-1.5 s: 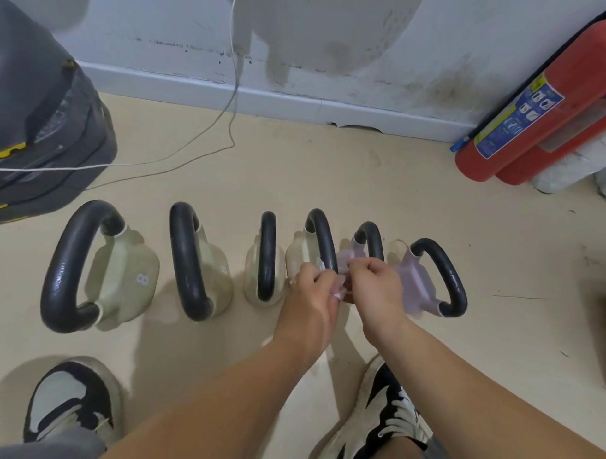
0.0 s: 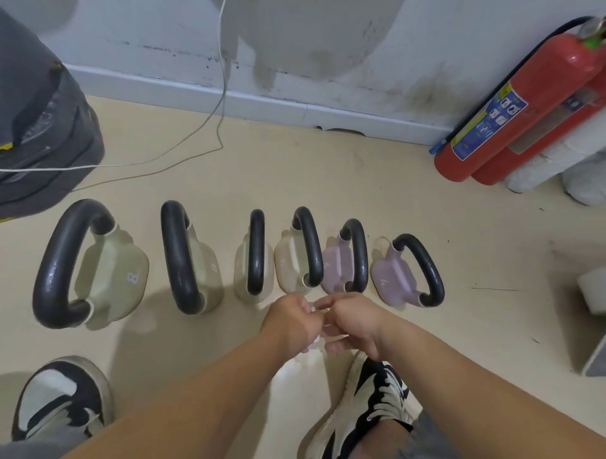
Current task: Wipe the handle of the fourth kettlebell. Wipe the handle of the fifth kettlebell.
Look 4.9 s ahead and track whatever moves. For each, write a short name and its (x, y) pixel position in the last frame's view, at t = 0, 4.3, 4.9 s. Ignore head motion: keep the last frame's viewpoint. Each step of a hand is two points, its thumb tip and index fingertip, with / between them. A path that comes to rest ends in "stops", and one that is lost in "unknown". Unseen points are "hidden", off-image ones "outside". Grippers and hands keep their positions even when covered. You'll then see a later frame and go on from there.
white wet wipe: (317, 314) (337, 231) (349, 240)
left hand: (316, 312)/(310, 313) (350, 273)/(342, 259) (345, 270)/(343, 266)
right hand: (327, 321)/(313, 310) (343, 230)/(345, 232) (346, 238)/(351, 239)

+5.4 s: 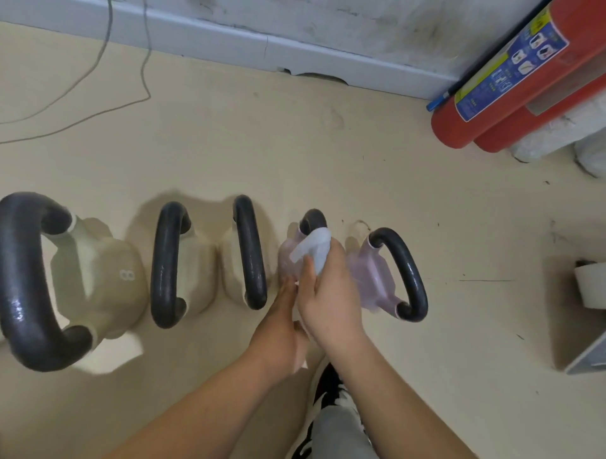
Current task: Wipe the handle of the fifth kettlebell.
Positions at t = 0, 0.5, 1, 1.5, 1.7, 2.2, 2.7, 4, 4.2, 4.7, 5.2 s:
white wet wipe: (313, 248) (314, 301) (303, 256) (312, 236) (322, 281) (330, 253) (280, 207) (306, 209) (302, 201) hidden hidden
left hand: (312, 295)/(310, 279) (300, 322)/(297, 264) (296, 315)/(303, 271) (301, 319)/(310, 269) (303, 319)/(297, 269) (316, 270)/(321, 271) (308, 253)/(308, 248) (342, 261)/(339, 245) (352, 253)/(351, 203) (317, 198)/(311, 211) (341, 226)/(325, 212)
right hand: (308, 254)/(312, 247) (306, 301)/(307, 294) (296, 254)/(300, 273) (313, 247)/(315, 255) (309, 287)/(314, 293) (310, 264)/(336, 232) (289, 214)/(297, 224) (310, 204)/(294, 210) (361, 179)/(310, 200) (330, 169)/(292, 210) (352, 195)/(308, 212)

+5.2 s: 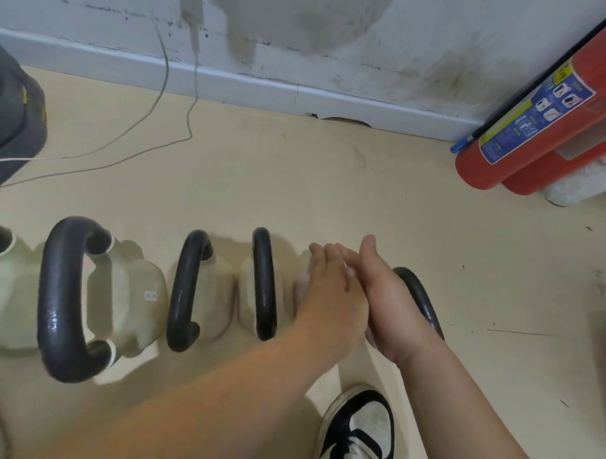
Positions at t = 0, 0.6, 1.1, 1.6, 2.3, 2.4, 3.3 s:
white wet wipe: hidden (337, 285) (338, 344) (335, 346) (334, 356) (336, 359) (330, 352)
left hand: (353, 263)/(339, 247) (331, 265)/(346, 265) (334, 343)/(338, 307) (321, 357)/(333, 320) (330, 358)/(329, 313) (328, 366)/(332, 326) (318, 358)/(324, 378)
right hand: (363, 233)/(322, 246) (368, 245)/(327, 256) (361, 337)/(332, 322) (349, 349)/(326, 332) (331, 351)/(330, 378) (330, 357)/(337, 392) (328, 349)/(346, 385)

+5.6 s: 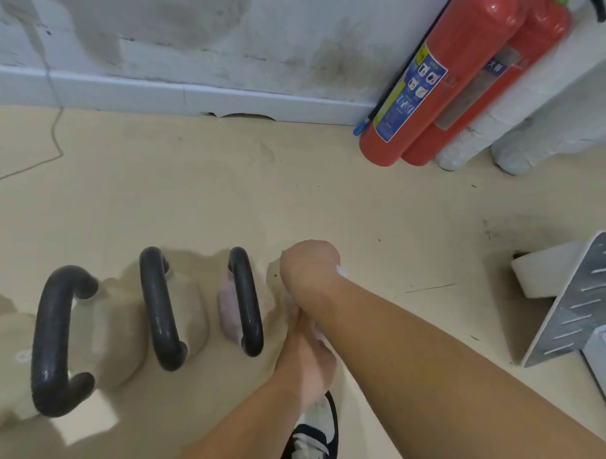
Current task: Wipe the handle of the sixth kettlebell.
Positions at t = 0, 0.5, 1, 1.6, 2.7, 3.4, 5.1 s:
white wet wipe: hidden (317, 306) (302, 277) hidden (305, 283) (330, 312) hidden

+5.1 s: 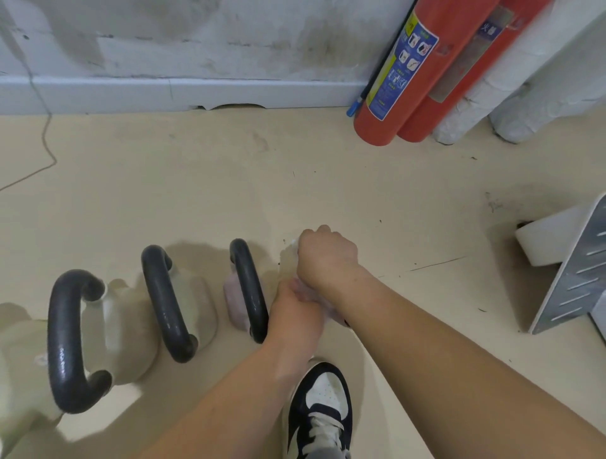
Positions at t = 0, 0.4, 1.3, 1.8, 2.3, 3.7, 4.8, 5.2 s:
white wet wipe: hidden (309, 250) (347, 324) (382, 325) (368, 320) (336, 321) (247, 372) hidden
left hand: (311, 304)/(317, 288) (309, 312)/(310, 292) (343, 328)/(340, 314) (325, 344)/(330, 321) (320, 338)/(325, 318) (325, 327)/(340, 322) (257, 348)/(240, 341) unknown
right hand: (307, 263)/(307, 247) (316, 257)/(318, 252) (348, 330)/(357, 314) (386, 343)/(364, 357) (366, 326)/(344, 313) (384, 345)/(373, 336) (304, 282)/(322, 310) unknown

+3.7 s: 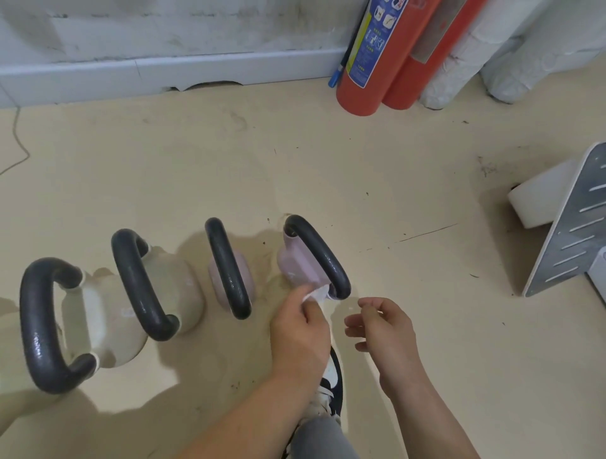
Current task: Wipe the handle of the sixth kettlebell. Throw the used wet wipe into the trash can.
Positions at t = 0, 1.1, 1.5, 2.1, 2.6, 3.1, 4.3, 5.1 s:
white wet wipe: (317, 293) (198, 340) hidden hidden hidden hidden hidden hidden
left hand: (307, 300)/(322, 294) (203, 315)/(191, 310) unknown
right hand: (367, 313)/(356, 306) (255, 248)/(277, 275) unknown

